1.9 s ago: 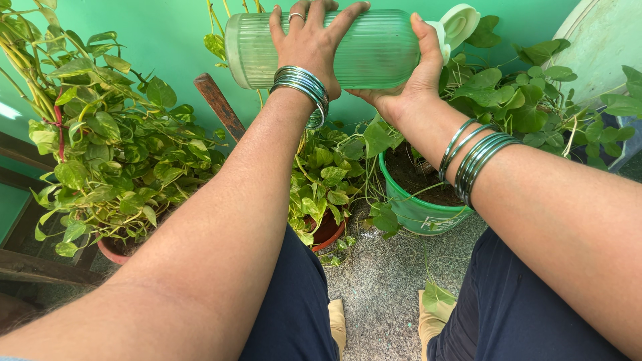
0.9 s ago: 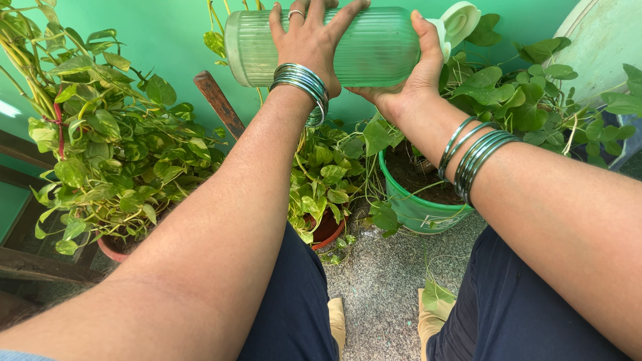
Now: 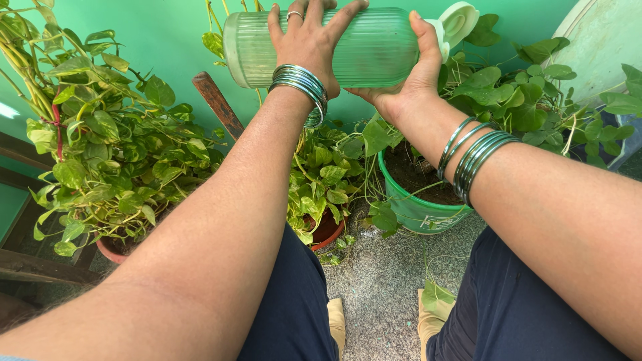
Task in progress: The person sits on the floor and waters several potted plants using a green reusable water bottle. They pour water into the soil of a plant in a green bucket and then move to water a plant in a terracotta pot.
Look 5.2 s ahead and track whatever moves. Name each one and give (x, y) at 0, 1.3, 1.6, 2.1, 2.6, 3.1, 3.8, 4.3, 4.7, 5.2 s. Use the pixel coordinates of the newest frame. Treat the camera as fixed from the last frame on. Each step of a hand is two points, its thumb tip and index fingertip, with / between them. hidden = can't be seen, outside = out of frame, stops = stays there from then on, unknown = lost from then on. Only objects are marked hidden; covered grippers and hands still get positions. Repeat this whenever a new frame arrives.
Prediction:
left hand: (330, 90)/(361, 2) (328, 92)/(359, 5) (330, 90)/(359, 5) (326, 87)/(358, 4) (327, 91)/(358, 4) (328, 92)/(360, 5) (327, 91)/(358, 5) (320, 88)/(355, 2) (320, 89)/(354, 2) (320, 85)/(347, 5)

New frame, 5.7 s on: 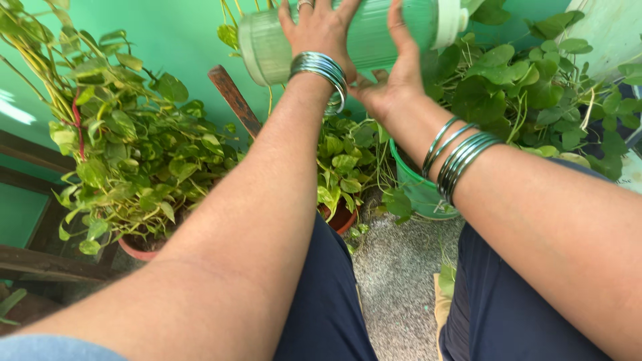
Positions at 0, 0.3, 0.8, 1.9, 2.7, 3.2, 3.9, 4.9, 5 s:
left hand: (345, 75)/outside (346, 74)/outside (348, 77)/outside (344, 80)/outside (345, 91)/outside (344, 91)/outside (342, 91)/outside (345, 95)/outside (346, 95)/outside
right hand: (399, 7)/(388, 49) (391, 5)/(373, 50) outside/(369, 35) outside/(375, 13) (392, 3)/(376, 18) outside/(378, 20) (391, 3)/(379, 25) (392, 4)/(377, 18) (393, 5)/(375, 19)

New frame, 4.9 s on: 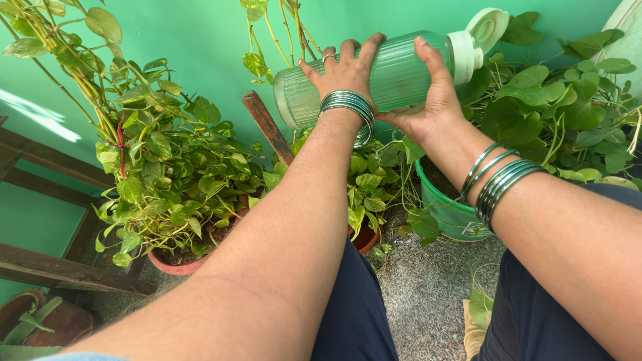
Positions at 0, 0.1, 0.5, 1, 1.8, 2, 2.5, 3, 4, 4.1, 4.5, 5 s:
green ribbed water bottle: (377, 78) (379, 77) (379, 75) (375, 73) (375, 66) stops
left hand: (373, 126)/(381, 35) (374, 125)/(382, 33) (373, 123)/(385, 32) (366, 119)/(383, 29) (368, 113)/(386, 22) (370, 113)/(388, 22) (369, 114)/(388, 22) (370, 116)/(389, 22) (369, 99)/(378, 19) (373, 99)/(380, 22) (375, 106)/(382, 24) (372, 110)/(384, 24)

